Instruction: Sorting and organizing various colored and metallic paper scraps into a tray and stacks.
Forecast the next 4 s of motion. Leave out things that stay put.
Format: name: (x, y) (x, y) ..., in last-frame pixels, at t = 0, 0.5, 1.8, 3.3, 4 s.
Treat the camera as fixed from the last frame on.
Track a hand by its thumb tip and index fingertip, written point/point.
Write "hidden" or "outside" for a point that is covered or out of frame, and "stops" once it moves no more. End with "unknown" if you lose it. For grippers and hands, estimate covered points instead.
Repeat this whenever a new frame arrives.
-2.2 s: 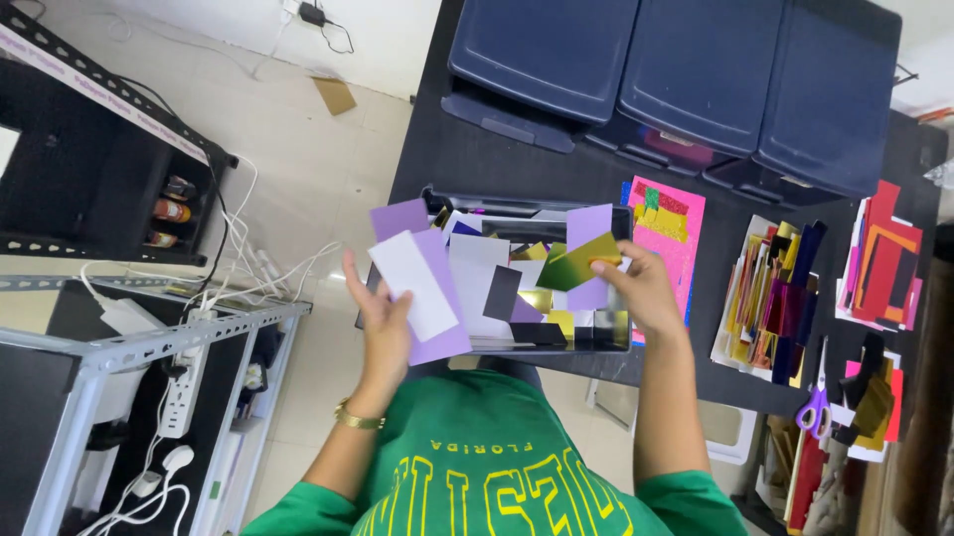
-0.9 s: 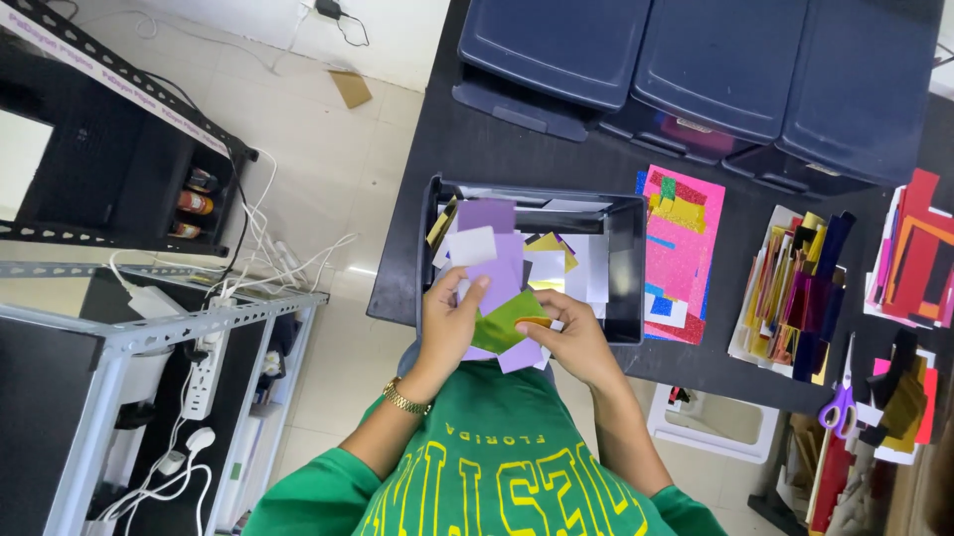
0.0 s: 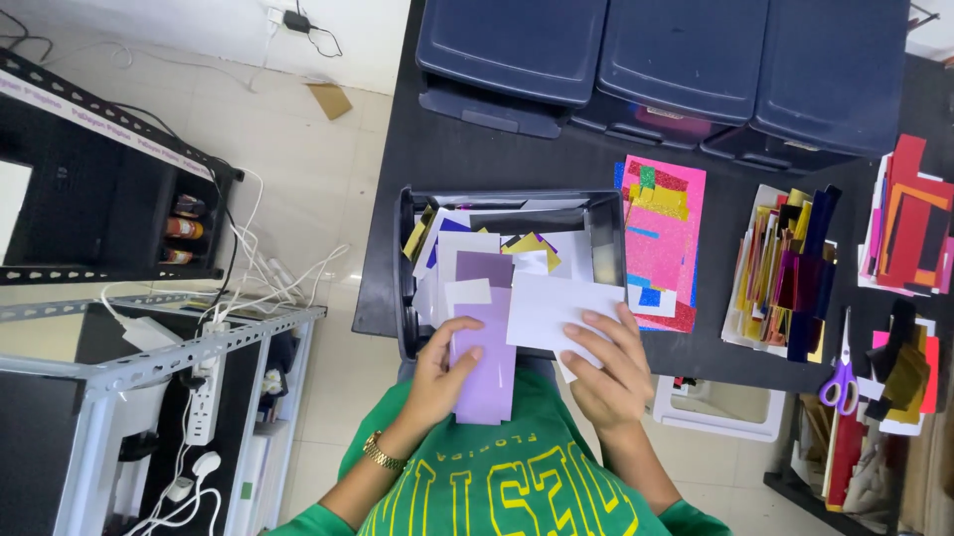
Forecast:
purple and white paper scraps: (483, 335) (489, 263) (542, 266) (763, 287) (747, 296)
small gold foil scraps: (513, 324) (530, 320) (553, 314) (857, 306) (848, 286)
left hand: (479, 350)/(481, 323) (491, 318)/(505, 301) (515, 308)/(546, 316) (765, 305)/(765, 289) (750, 314)/(749, 296)
right hand: (581, 344)/(556, 360) (552, 335)/(571, 319) (552, 339)/(562, 314) (853, 319)/(859, 310) (845, 298)/(847, 288)

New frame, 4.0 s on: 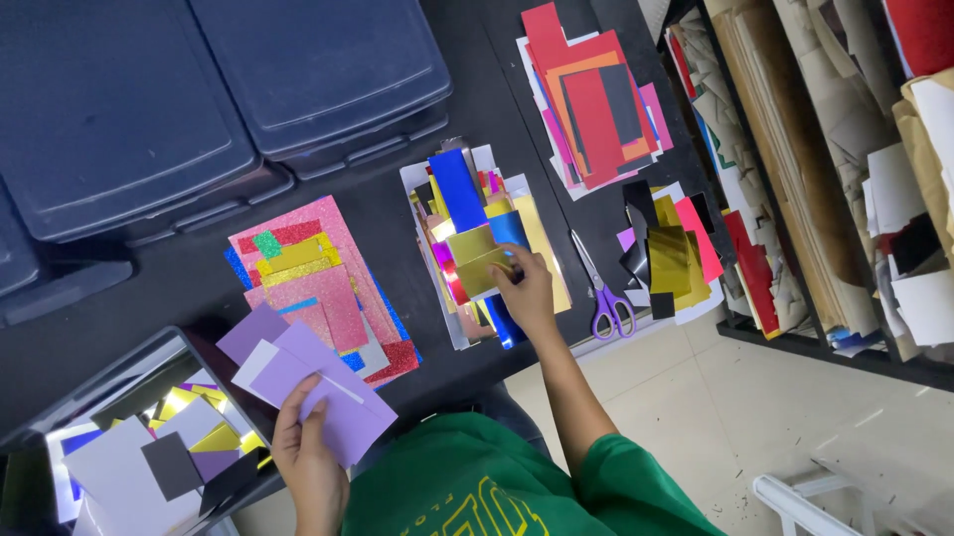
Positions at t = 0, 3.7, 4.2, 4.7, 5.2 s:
purple and white paper scraps: (309, 384) hidden hidden hidden (468, 218)
small gold foil scraps: (480, 259) (455, 279) stops
right hand: (492, 267)/(501, 247) outside (42, 471)/(21, 472) (93, 469)/(75, 475) (51, 443)/(26, 443)

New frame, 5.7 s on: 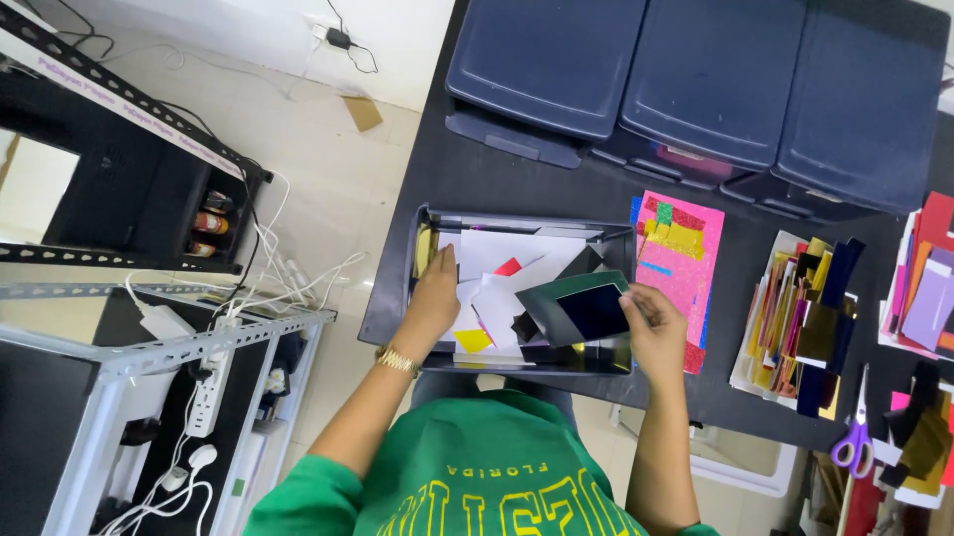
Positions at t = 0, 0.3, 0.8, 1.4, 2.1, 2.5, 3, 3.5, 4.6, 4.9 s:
square silver foil sheet: (563, 307) (576, 316) (581, 320) (521, 305) (545, 298) stops
dark blue foil square: (595, 311) (591, 333) (555, 330) (517, 324) (537, 320) stops
long silver mirror sheets: hidden hidden hidden hidden (446, 280) (439, 281) (513, 210) (658, 95) (708, 370) (866, 373)
left hand: (446, 283)/(449, 244) (448, 241)/(445, 235) (442, 250)/(449, 249) (447, 257)/(460, 246) (370, 274)/(359, 256) (352, 343)/(407, 281) (453, 262)/(439, 233) (438, 259)/(437, 269) (693, 383)/(678, 319) (771, 361)/(757, 322)
right hand: (624, 299)/(626, 286) (625, 325)/(631, 309) (622, 341)/(632, 319) (524, 296)/(533, 262) (458, 272)/(457, 270) (469, 240)/(462, 235) (586, 159)/(599, 154) (807, 136)/(847, 112) (770, 342)/(791, 336) (894, 415)/(924, 412)

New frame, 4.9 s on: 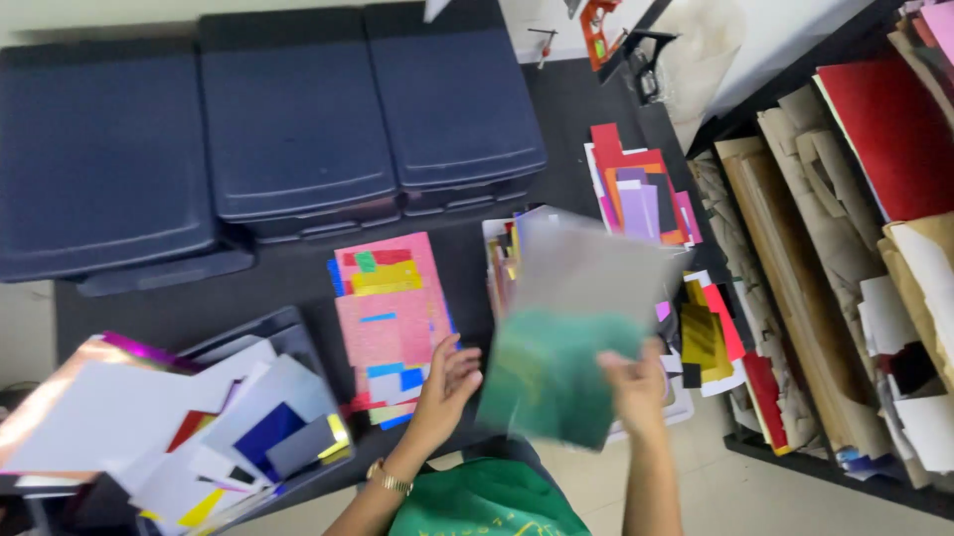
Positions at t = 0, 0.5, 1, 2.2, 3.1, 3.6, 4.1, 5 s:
long silver mirror sheets: (574, 328) (691, 249) (607, 262) hidden hidden hidden hidden hidden
rose gold and magenta foil sheets: (67, 380) (67, 380) (67, 380) (67, 380) (120, 367) (104, 387) (124, 312) (543, 319)
stack of multicolored metallic scraps: (507, 261) (568, 283) (577, 272) (553, 294) (449, 338) stops
left hand: (473, 370)/(455, 336) (513, 301)/(500, 280) (520, 295)/(506, 272) (501, 307)/(487, 291) (51, 405)/(67, 399) (11, 447)/(19, 420) outside (487, 353)/(471, 327)
right hand: (608, 355)/(628, 339) (688, 272)/(730, 271) (621, 274)/(637, 250) (600, 296)/(600, 283) (306, 354)/(303, 330) (118, 389)/(123, 379) (186, 280)/(193, 266) (577, 328)/(601, 308)

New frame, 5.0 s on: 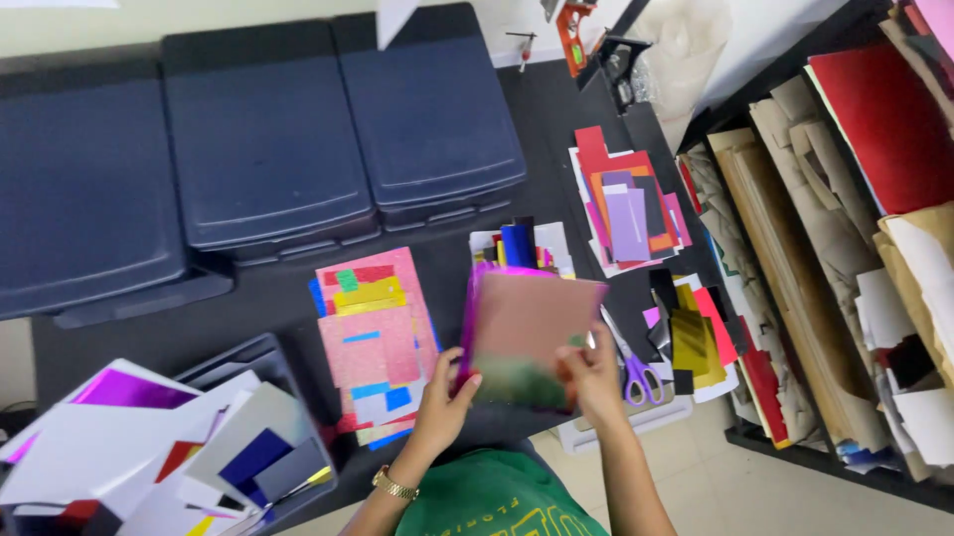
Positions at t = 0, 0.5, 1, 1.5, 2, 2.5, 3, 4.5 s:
rose gold and magenta foil sheets: (532, 337) (622, 281) (585, 314) (573, 310) hidden hidden hidden hidden
white and purple foil sheets: (127, 390) (127, 390) (127, 390) (127, 390) (127, 390) (127, 390) (117, 428) outside
stack of multicolored metallic scraps: (519, 249) (539, 305) (538, 300) (530, 308) (528, 307) (516, 314) stops
left hand: (474, 376)/(457, 348) (503, 311)/(485, 292) (510, 312)/(488, 289) (503, 322)/(482, 294) (481, 327)/(455, 303) (52, 495)/outside outside/(28, 533) outside
right hand: (566, 347)/(591, 324) (640, 296)/(668, 281) (596, 317)/(604, 291) (580, 289)/(569, 292) (587, 301)/(583, 289) (373, 335)/(368, 313) (124, 410)/(116, 396) (178, 477)/(177, 464)

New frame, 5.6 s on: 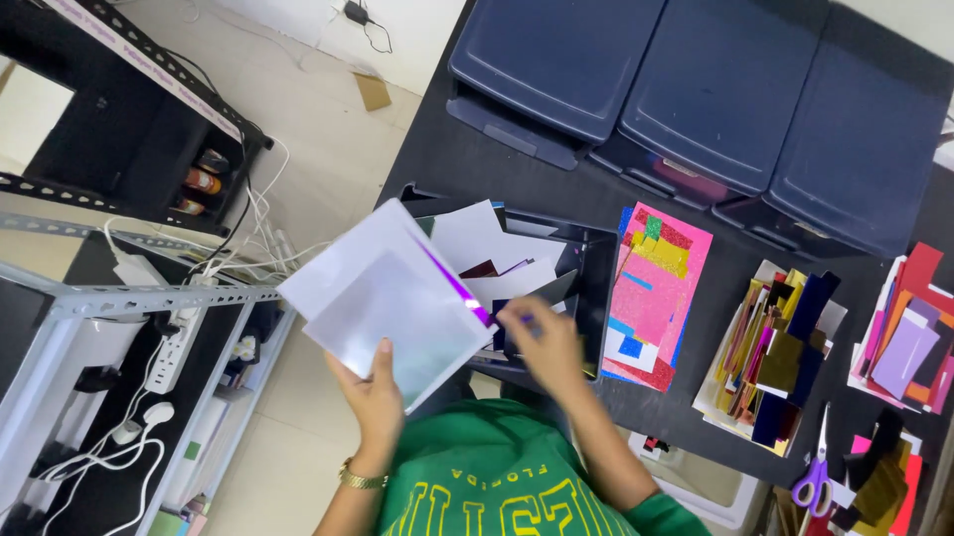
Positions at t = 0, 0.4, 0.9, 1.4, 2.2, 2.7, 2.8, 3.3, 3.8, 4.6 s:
square silver foil sheet: (391, 328) (329, 330) (411, 301) (399, 305) (332, 318) (547, 329) (575, 342) (892, 464) (815, 377) (787, 376)
dark blue foil square: (520, 323) (519, 325) (512, 286) (411, 336) (332, 349) (552, 342) (590, 353) (920, 441) (852, 378) (839, 380)
white and purple foil sheets: (388, 302) (315, 301) (387, 272) (392, 285) (310, 300) (581, 312) (620, 331) outside (887, 383) (861, 368)
left hand: (389, 340)/(330, 327) (313, 341)/(251, 343) (399, 324)/(350, 304) (413, 328)/(344, 321) (334, 339)/(267, 342) (564, 337)/(554, 295) (606, 349)/(599, 306) (753, 384)/(738, 346) (826, 383)/(792, 328) (829, 388)/(800, 332)
right hand: (499, 316)/(508, 303) (539, 318)/(536, 296) (528, 299)/(534, 285) (447, 349)/(459, 304) (539, 327)/(550, 314) (587, 353)/(607, 322) (621, 367)/(639, 341) (922, 461)/(942, 481) (877, 401)/(887, 398) (861, 390)/(876, 367)

